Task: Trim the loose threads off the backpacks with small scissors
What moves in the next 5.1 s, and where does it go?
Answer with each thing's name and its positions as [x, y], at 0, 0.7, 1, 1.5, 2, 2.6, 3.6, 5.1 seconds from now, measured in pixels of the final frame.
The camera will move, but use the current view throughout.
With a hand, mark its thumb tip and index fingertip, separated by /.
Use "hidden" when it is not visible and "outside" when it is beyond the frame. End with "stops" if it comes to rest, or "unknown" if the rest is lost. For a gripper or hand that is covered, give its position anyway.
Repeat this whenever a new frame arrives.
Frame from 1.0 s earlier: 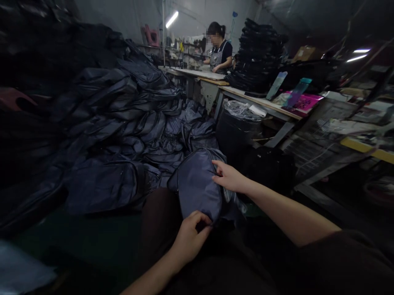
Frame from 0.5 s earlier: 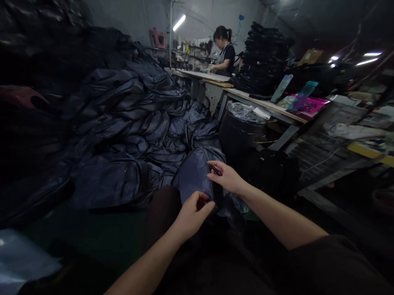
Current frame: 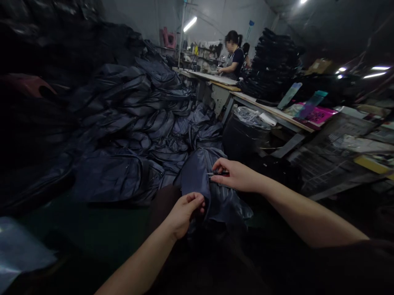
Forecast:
navy blue backpack: [206, 187] [200, 182] [201, 180] [201, 182] [201, 195] [199, 182] [202, 182] [212, 180]
small thread scissors: [219, 173] hidden hidden hidden hidden hidden [221, 180] [223, 200]
left hand: [206, 197]/[203, 204] [207, 197]/[207, 201] [214, 194]/[214, 199] [207, 194]/[207, 200] [171, 189]/[163, 183] [207, 199]/[205, 203] [206, 206]/[203, 200] [206, 194]/[206, 198]
right hand: [213, 180]/[213, 172] [212, 189]/[210, 183] [219, 186]/[218, 183] [220, 199]/[220, 190] [215, 198]/[217, 189] [212, 199]/[213, 190] [217, 186]/[218, 179] [217, 206]/[217, 199]

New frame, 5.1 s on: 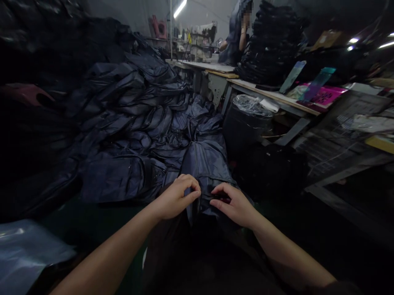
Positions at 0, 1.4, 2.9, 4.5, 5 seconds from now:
navy blue backpack: [206, 176] [202, 185] [197, 193] [214, 179] [211, 173]
small thread scissors: [219, 196] [224, 198] [214, 206] hidden [260, 176]
left hand: [199, 192]/[200, 196] [193, 230]/[190, 218] [165, 218]/[162, 207] [198, 189]/[199, 201] unknown
right hand: [212, 202]/[213, 195] [219, 204]/[220, 196] [208, 212]/[211, 200] [194, 237]/[194, 237] [253, 176]/[258, 170]

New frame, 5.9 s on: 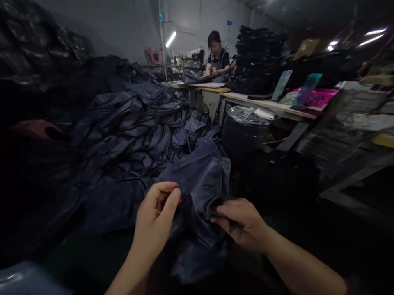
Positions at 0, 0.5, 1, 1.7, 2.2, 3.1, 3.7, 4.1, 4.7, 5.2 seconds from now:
navy blue backpack: [198, 201] [178, 226] outside outside outside [171, 289] [177, 285] [176, 288] [174, 288] [177, 284]
small thread scissors: [223, 216] [236, 280] [213, 260] outside [168, 232] [181, 224] [183, 236] [182, 238] [182, 238] [188, 237]
left hand: [177, 191]/[175, 185] [162, 193]/[163, 188] [105, 241]/[106, 221] outside [123, 264]/[118, 244] [156, 246]/[160, 240] [159, 242]/[162, 234] [158, 244]/[161, 235] [160, 247]/[161, 236] [160, 242]/[162, 233]
right hand: [215, 221]/[217, 227] [203, 266]/[191, 241] outside/[192, 267] outside [148, 252]/[154, 247] [177, 230]/[178, 221] [174, 246]/[176, 236] [174, 248]/[175, 237] [171, 246]/[172, 234] [177, 242]/[177, 234]

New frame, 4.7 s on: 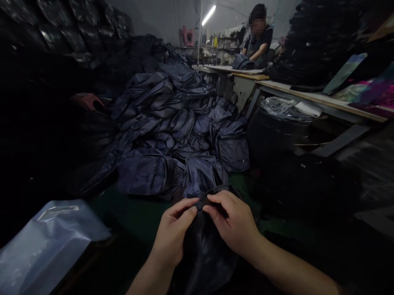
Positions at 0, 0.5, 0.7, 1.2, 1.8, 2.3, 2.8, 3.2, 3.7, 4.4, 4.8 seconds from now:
navy blue backpack: [209, 242] [212, 240] [212, 240] [212, 237] [212, 237] [215, 240] [219, 239] [211, 239] [206, 239] [210, 239] [211, 236]
small thread scissors: [217, 206] [222, 207] [221, 209] [223, 206] [222, 209] [223, 210] [231, 190] [215, 209] [210, 208] [214, 198] [214, 190]
left hand: [199, 207]/[197, 200] [198, 204]/[197, 198] [198, 204]/[198, 198] [198, 203]/[198, 197] [200, 203]/[200, 197] [207, 206]/[210, 200] [208, 209]/[209, 202] [192, 201]/[193, 195] [195, 201]/[195, 197] [204, 205]/[202, 202] [200, 201]/[198, 200]
right hand: [207, 209]/[207, 201] [213, 208]/[212, 202] [211, 211]/[210, 205] [213, 207]/[212, 202] [213, 210]/[212, 204] [213, 208]/[212, 206] [227, 190]/[225, 188] [209, 210]/[201, 208] [205, 211]/[195, 206] [204, 201]/[204, 200] [205, 194]/[206, 196]

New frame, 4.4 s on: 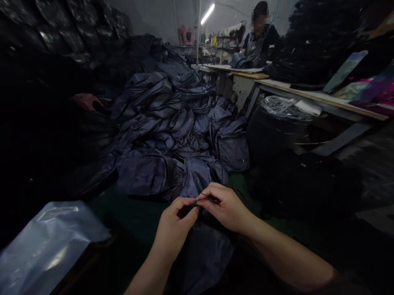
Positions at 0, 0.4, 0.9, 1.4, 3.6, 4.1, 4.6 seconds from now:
navy blue backpack: [206, 242] [208, 238] [204, 233] [207, 239] [199, 167] [194, 174] [193, 201]
small thread scissors: [211, 199] [210, 191] [214, 203] [213, 205] [272, 206] [297, 209] [259, 211]
left hand: [201, 207]/[199, 203] [196, 203]/[195, 201] [193, 201]/[190, 199] [199, 205]/[199, 204] [190, 145]/[189, 142] unknown
right hand: [201, 202]/[200, 202] [201, 195]/[202, 197] [204, 204]/[203, 201] [202, 207]/[201, 206] [266, 204]/[262, 204] [290, 218]/[281, 200] [248, 210]/[252, 219]

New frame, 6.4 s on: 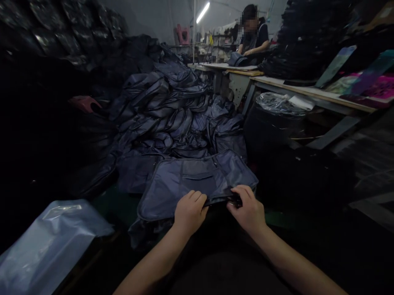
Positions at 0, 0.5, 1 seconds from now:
navy blue backpack: [194, 188] [196, 197] [186, 192]
small thread scissors: [235, 198] [246, 167] [250, 179]
left hand: [205, 203]/[206, 202] [208, 227]/[209, 220] [242, 174]/[236, 184]
right hand: [233, 202]/[233, 190] [243, 169]/[241, 167] [244, 177]/[240, 176]

